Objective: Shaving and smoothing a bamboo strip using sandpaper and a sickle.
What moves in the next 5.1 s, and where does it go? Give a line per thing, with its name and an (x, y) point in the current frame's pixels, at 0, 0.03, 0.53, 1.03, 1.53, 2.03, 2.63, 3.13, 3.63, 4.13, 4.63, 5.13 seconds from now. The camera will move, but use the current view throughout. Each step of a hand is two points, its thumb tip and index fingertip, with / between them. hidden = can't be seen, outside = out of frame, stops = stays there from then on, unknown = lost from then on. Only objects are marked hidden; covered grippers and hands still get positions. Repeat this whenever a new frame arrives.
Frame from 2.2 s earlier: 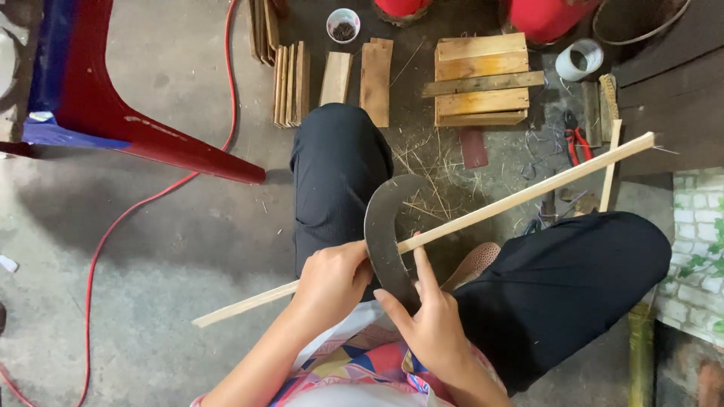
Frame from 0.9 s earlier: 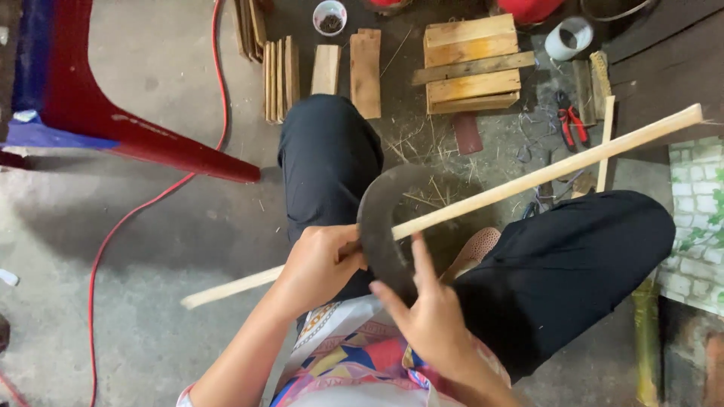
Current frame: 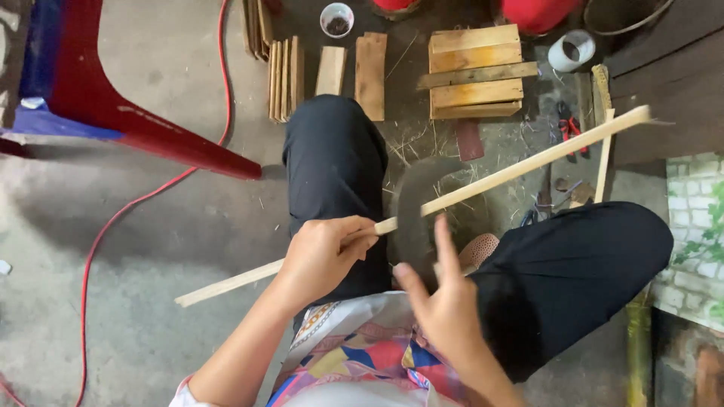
long thin bamboo strip: (425, 210) (424, 211) (396, 220) (365, 230) (379, 233) (407, 213) (427, 205) (496, 167) (507, 158) (509, 166) (493, 118) (383, 122)
curved steel sickle: (416, 246) (403, 251) (470, 235) (467, 252) (502, 252) (510, 253) (471, 249) (414, 255) (419, 250) (419, 251) (453, 260) (516, 258)
left hand: (366, 239)/(373, 244) (369, 238)/(378, 238) (375, 238)/(379, 219) (378, 227)/(375, 223) (395, 224)/(393, 222) (403, 221)/(404, 213) (403, 227)/(413, 210) (398, 237)/(394, 247) (408, 246)/(410, 252) (399, 248)/(406, 243) (399, 191)/(411, 199) (456, 130)/(457, 131)
right hand: (394, 276)/(435, 224) (391, 280)/(432, 226) (459, 240)/(482, 204) (468, 226)/(448, 203) (518, 232)/(502, 280) (518, 245)/(503, 206) (465, 254)/(472, 212) (406, 271)/(430, 225) (414, 257)/(424, 216) (416, 261)/(426, 222) (470, 297)/(437, 240) (530, 276)/(485, 227)

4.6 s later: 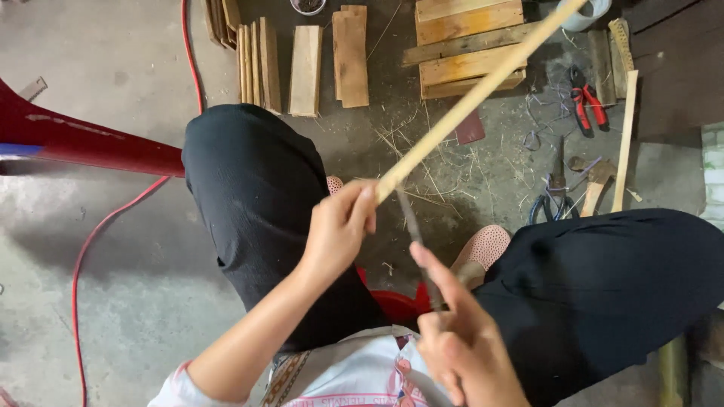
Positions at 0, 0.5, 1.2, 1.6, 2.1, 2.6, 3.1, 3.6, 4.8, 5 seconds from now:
long thin bamboo strip: (481, 90) (327, 106) (383, 203) (397, 210) (409, 216) (420, 204) (417, 210) (417, 214) (384, 222) (376, 222)
curved steel sickle: (430, 283) (514, 274) (473, 236) (456, 229) (466, 228) (403, 246) (402, 245) (404, 246) (430, 238) (401, 246)
left hand: (370, 190)/(387, 199) (426, 110)/(427, 111) (409, 199)/(407, 196) (420, 246)/(413, 203) (328, 240)/(318, 247) (348, 228)/(342, 242) (302, 226)/(336, 235) (327, 227)/(338, 235) (314, 220)/(330, 234) (319, 222)/(325, 232)
right hand: (447, 341)/(415, 252) (532, 304)/(476, 232) (486, 237)/(442, 197) (465, 218)/(435, 182) (473, 218)/(444, 180) (385, 270)/(450, 210) (382, 275)/(432, 218) (382, 274)/(430, 223) (392, 269)/(431, 236) (382, 276)/(416, 234)

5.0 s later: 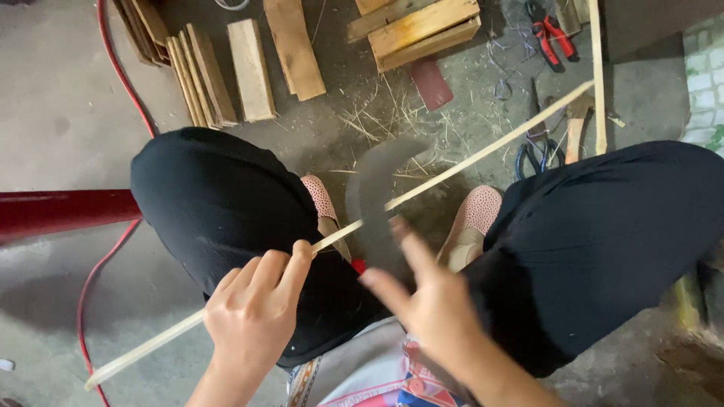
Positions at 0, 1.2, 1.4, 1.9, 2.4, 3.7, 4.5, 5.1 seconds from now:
long thin bamboo strip: (348, 228) (302, 116) (272, 90) (170, 224) (278, 234) (307, 255) (379, 254) (367, 230)
curved steel sickle: (382, 243) (599, 217) (549, 238) (476, 234) (452, 224) (452, 232) (448, 226) (457, 225)
left hand: (286, 244)/(297, 252) (312, 170)/(326, 141) (335, 162)/(328, 154) (373, 197)/(372, 189) (384, 200)/(385, 201) (361, 224)/(349, 239) (373, 253)/(355, 224) (356, 256)/(377, 216)
right hand: (370, 279)/(397, 226) (663, 247)/(514, 202) (594, 268)/(469, 227) (507, 253)/(418, 211) (463, 222)/(421, 191) (462, 228)/(467, 286) (460, 223)/(430, 184) (472, 229)/(427, 186)

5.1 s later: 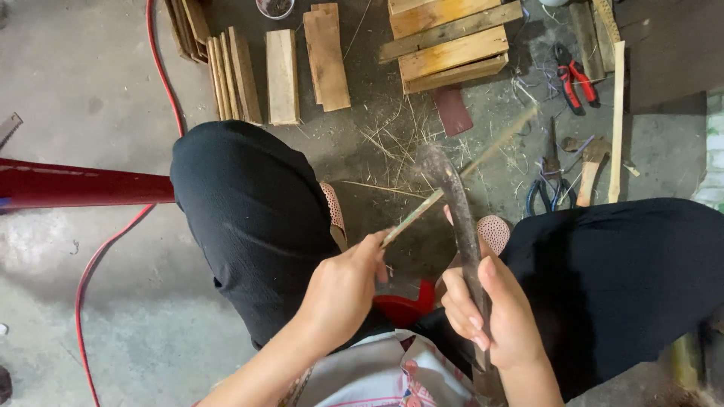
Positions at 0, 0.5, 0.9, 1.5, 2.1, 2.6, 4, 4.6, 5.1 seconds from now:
long thin bamboo strip: (379, 246) (346, 296) (324, 308) (294, 323) (288, 321) (290, 320) (223, 304) (224, 332) (236, 311)
curved steel sickle: (469, 254) (477, 254) (451, 252) (457, 256) (453, 257) (452, 256) (416, 272) (403, 278) (394, 285)
left hand: (365, 270)/(390, 234) (372, 304)/(377, 250) (413, 253)/(421, 210) (366, 277)/(384, 242) (358, 267)/(376, 233) (357, 267)/(376, 234) (385, 275)/(379, 271) (349, 283)/(357, 301) (378, 268)/(366, 303)
right hand: (485, 260)/(444, 212) (485, 259)/(455, 206) (453, 268)/(435, 222) (463, 279)/(446, 221) (455, 276)/(442, 214) (451, 280)/(445, 223) (411, 298)/(434, 237) (396, 303)/(418, 251) (388, 317)/(413, 260)

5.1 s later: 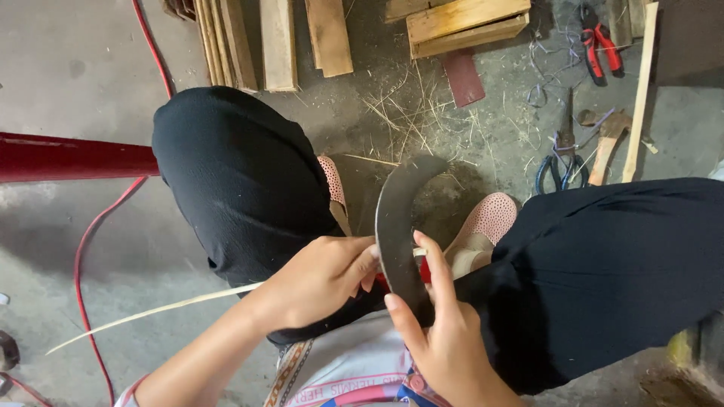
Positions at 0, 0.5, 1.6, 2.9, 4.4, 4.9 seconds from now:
long thin bamboo strip: (232, 292) (228, 329) (258, 344) (245, 321) (249, 270) (263, 263)
curved steel sickle: (399, 266) (396, 270) (405, 261) (422, 261) (519, 262) (461, 248)
left hand: (383, 248)/(369, 284) (364, 284)/(371, 273) (357, 288)/(333, 308) (360, 276)/(336, 291) (378, 235)/(377, 209) (385, 232)/(383, 215)
right hand: (393, 300)/(420, 239) (389, 304)/(423, 237) (393, 284)/(426, 227) (413, 292)/(449, 225) (525, 288)/(511, 212) (461, 282)/(474, 215)

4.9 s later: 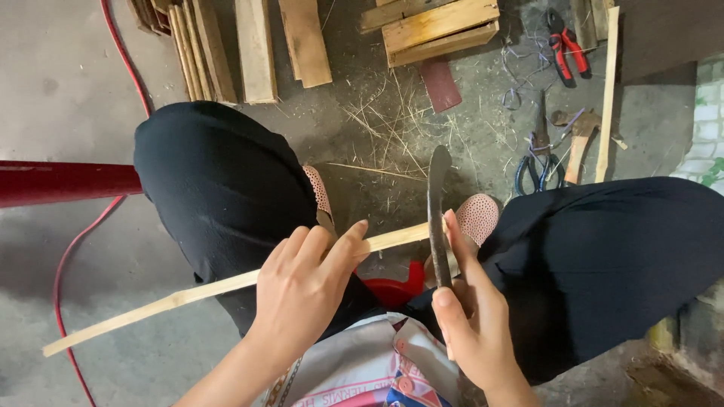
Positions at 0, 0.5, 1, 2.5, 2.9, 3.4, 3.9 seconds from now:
long thin bamboo strip: (243, 280) (244, 282) (227, 305) (208, 321) (212, 337) (208, 324) (212, 323)
curved steel sickle: (439, 254) (422, 252) (408, 255) (391, 266) (530, 237) (401, 269) (386, 270)
left hand: (365, 242)/(361, 225) (382, 235)/(380, 204) (356, 242)/(367, 232) (354, 250)/(340, 270) (328, 268)/(327, 281) (324, 268)/(347, 263) (343, 256)/(347, 259)
right hand: (439, 288)/(450, 221) (419, 277)/(430, 216) (406, 290)/(434, 220) (387, 302)/(416, 231) (529, 232)/(549, 198) (403, 310)/(426, 237) (386, 314)/(417, 236)

